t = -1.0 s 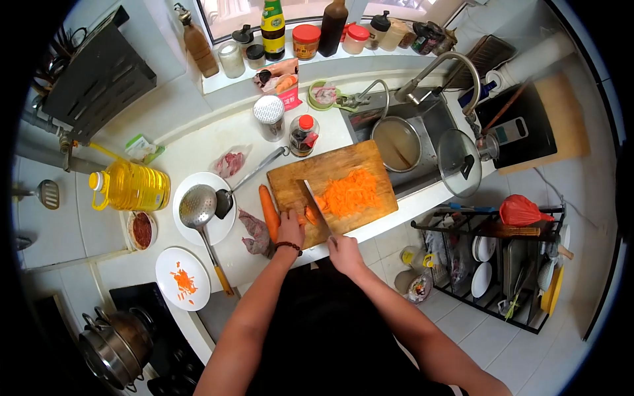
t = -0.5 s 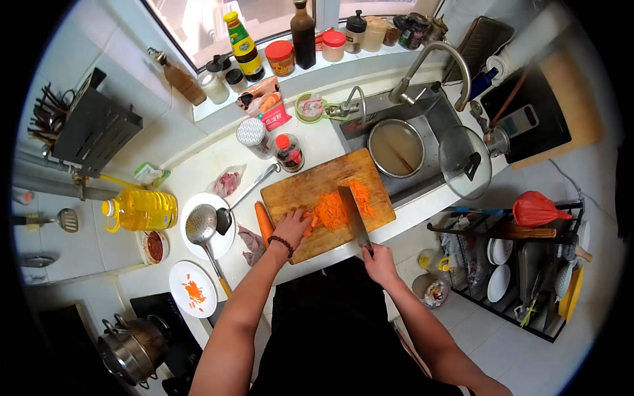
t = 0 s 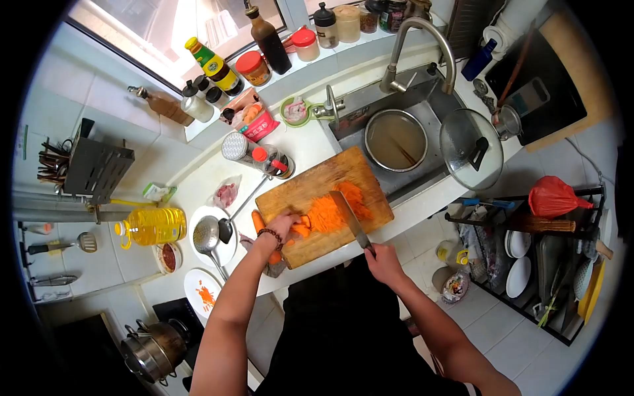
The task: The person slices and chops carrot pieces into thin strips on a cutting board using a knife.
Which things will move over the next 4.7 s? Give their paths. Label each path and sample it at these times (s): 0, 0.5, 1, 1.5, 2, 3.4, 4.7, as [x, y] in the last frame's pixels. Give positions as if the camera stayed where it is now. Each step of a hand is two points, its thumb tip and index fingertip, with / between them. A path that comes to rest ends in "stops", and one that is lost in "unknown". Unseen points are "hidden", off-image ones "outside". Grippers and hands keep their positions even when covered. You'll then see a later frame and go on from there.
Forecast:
kitchen knife: [352, 221] [355, 220] [347, 220] [336, 220] [313, 218] [300, 233] [291, 230]
stack of carrot slices: [299, 227] [303, 225] [304, 233] [301, 237] [283, 241] [262, 265] [246, 281]
left hand: [297, 238]/[299, 223] [303, 235]/[301, 216] [307, 241]/[300, 225] [315, 244]/[303, 232] [287, 235]/[283, 233] [255, 259]/[262, 256] [238, 269]/[243, 268]
right hand: [366, 250]/[368, 252] [371, 249]/[373, 251] [365, 248]/[368, 249] [356, 245]/[359, 246] [336, 241]/[341, 241] [319, 251]/[327, 251] [316, 229]/[323, 224]

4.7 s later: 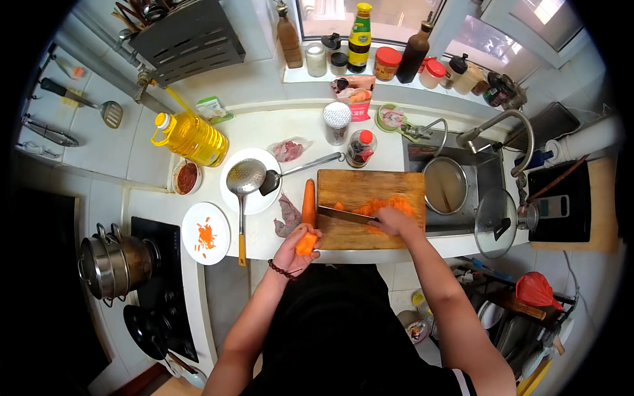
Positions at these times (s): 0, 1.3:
kitchen knife: [347, 215] [377, 235]
stack of carrot slices: [306, 243] [346, 224]
left hand: [303, 228]/[310, 229] [349, 233]/[345, 216]
right hand: [372, 225]/[378, 223] [389, 258]/[388, 258]

